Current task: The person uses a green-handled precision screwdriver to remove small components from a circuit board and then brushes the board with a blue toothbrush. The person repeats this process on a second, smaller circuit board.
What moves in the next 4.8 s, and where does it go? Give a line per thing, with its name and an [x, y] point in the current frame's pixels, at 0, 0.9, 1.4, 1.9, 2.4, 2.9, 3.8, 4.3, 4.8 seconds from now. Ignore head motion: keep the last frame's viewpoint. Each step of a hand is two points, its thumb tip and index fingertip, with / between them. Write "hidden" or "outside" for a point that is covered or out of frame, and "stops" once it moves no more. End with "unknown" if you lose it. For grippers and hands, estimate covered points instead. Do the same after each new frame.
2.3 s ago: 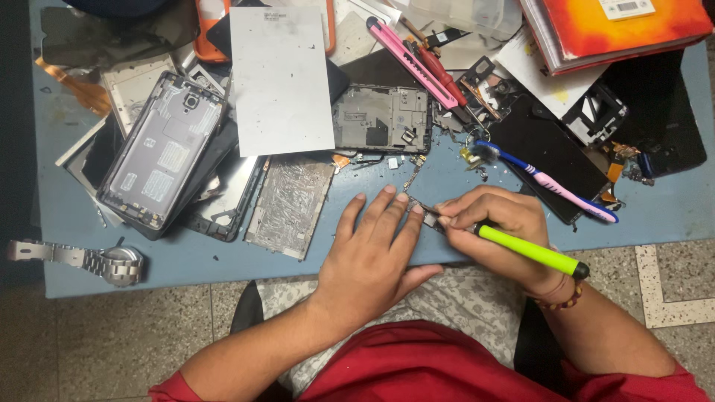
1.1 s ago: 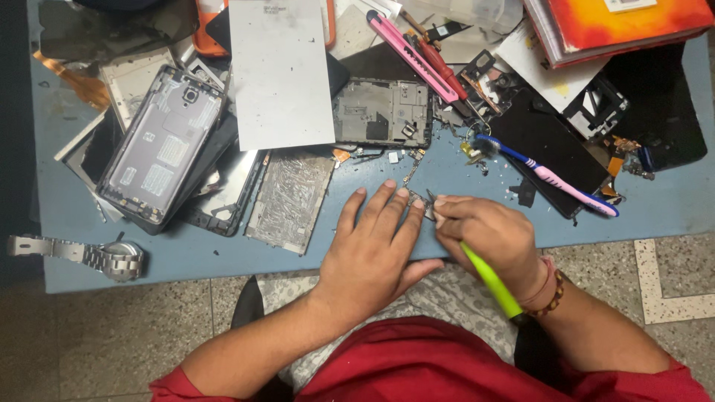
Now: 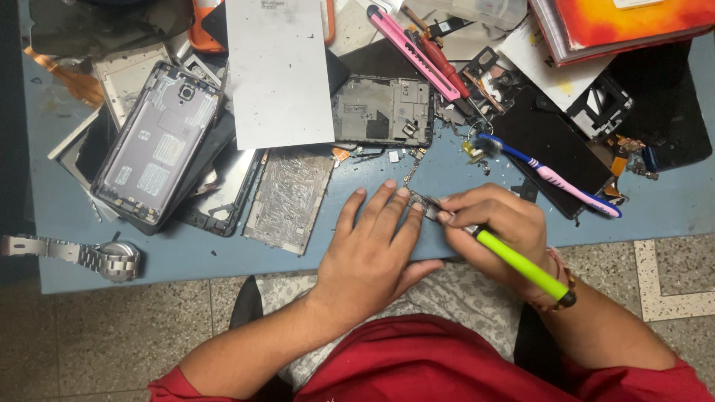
green-handled precision screwdriver: [505, 254] [705, 393] [644, 332] [518, 224] [514, 219] [501, 242] [504, 239] [511, 226] [511, 226]
right hand: [446, 226]/[454, 219] outside [502, 383]/[521, 386] [449, 215]/[464, 212] [447, 212]/[461, 210] [439, 223]/[454, 220] [442, 220]/[456, 218] [444, 211]/[460, 213] [444, 212]/[459, 211]

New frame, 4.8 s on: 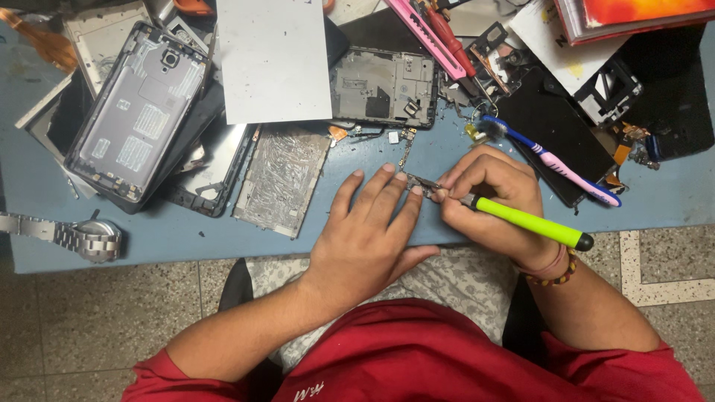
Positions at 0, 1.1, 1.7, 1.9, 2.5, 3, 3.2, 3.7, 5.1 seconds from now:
left hand: [434, 253]/[414, 191] [435, 244]/[410, 205] [401, 228]/[413, 210] [394, 228]/[407, 213] [386, 219]/[399, 198] [373, 211]/[389, 186] [378, 212]/[390, 191] [417, 231]/[410, 195] [421, 235]/[410, 193]

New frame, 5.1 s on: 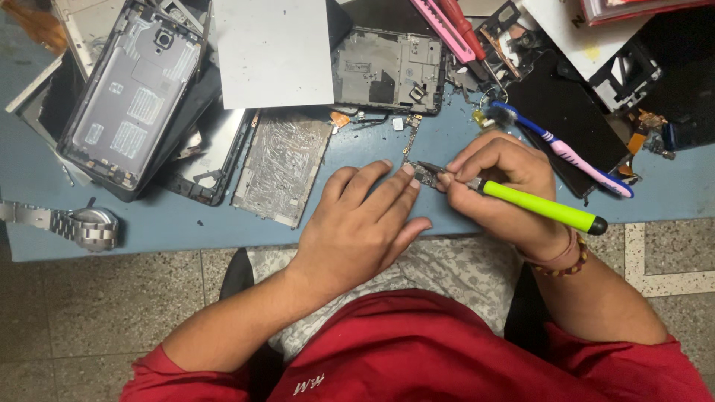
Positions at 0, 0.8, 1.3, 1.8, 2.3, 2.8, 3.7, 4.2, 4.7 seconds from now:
green-handled precision screwdriver: [518, 198] [517, 199] [485, 243] [501, 224] [508, 221] [530, 211] [522, 209] [525, 196] [525, 199]
left hand: [424, 225]/[414, 183] [423, 222]/[415, 183] [423, 222]/[414, 182] [422, 224]/[415, 189] [423, 224]/[413, 176] [425, 234]/[419, 197] [420, 219]/[410, 189] stops
right hand: [448, 183]/[463, 180] [449, 187]/[464, 185] [431, 208]/[448, 208] [436, 195]/[454, 196] [445, 192]/[458, 192] [457, 189]/[474, 190] stops

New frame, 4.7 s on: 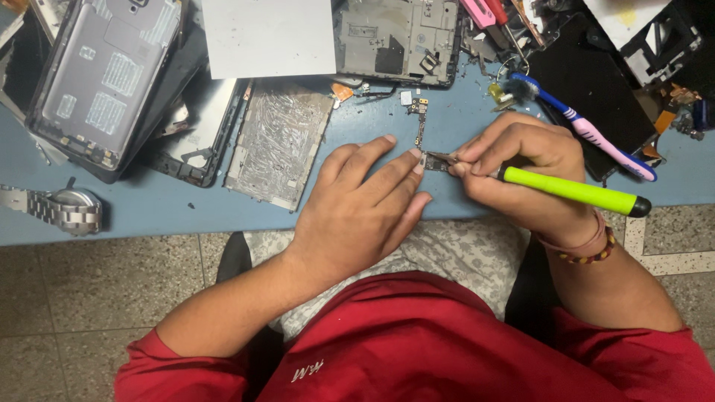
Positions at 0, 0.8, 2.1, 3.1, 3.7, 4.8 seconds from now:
green-handled precision screwdriver: [538, 182] [531, 192] [547, 169] [546, 194] [546, 187] [545, 198]
right hand: [460, 168]/[482, 173] [458, 177]/[473, 177] [466, 172]/[486, 173] [463, 178]/[488, 184] stops

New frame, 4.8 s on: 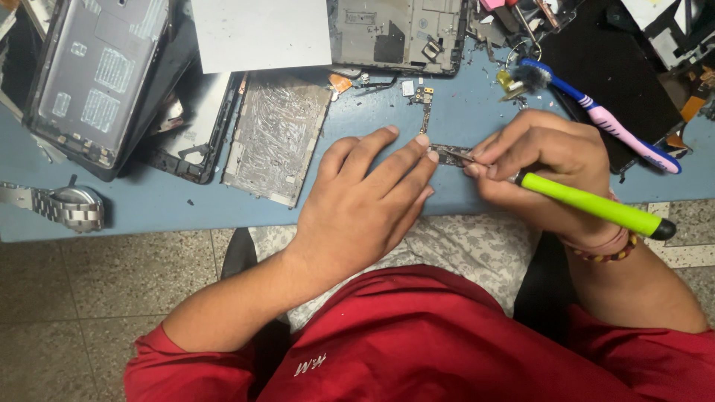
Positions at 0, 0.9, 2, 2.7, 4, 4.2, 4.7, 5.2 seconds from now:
green-handled precision screwdriver: [555, 192] [537, 213] [557, 194] [574, 187] [534, 193] [533, 198] [509, 148] [495, 150]
small narrow circuit board: [452, 156] [455, 155] [457, 155] [459, 174] [434, 148] stops
left hand: [424, 193]/[432, 154] [418, 191]/[428, 162] [434, 200]/[441, 150] [432, 205]/[435, 176] [429, 193]/[425, 156] [422, 192]/[424, 171] [406, 178]/[404, 167] [407, 176]/[408, 160]
right hand: [473, 172]/[498, 174] [460, 178]/[483, 182] [478, 160]/[501, 161] [496, 143]/[524, 148] [465, 197]/[495, 181] [471, 211]/[494, 183] [531, 136]/[565, 112] [496, 146]/[523, 126]

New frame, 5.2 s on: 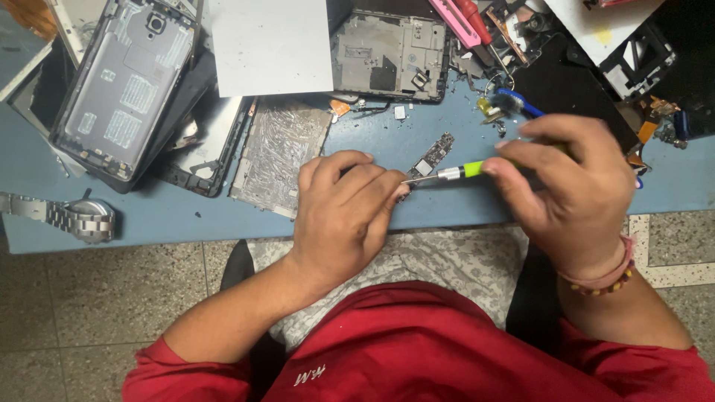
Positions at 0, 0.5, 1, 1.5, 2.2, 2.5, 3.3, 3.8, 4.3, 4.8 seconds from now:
green-handled precision screwdriver: [480, 168] [478, 171] [477, 171] [477, 174] [484, 172] [482, 183] [524, 182] stops
left hand: [401, 192]/[402, 176] [405, 200]/[408, 180] [407, 197]/[407, 179] [406, 202]/[408, 182] [407, 204]/[410, 184] [404, 195]/[403, 178] [429, 221]/[424, 186] [425, 217]/[424, 185] stops
right hand: [481, 164]/[504, 146] [440, 196]/[476, 156] [443, 195]/[471, 163] [442, 196]/[470, 165] [435, 200]/[445, 171] [476, 201]/[498, 166] [469, 173]/[481, 165] [463, 173]/[482, 168] stops

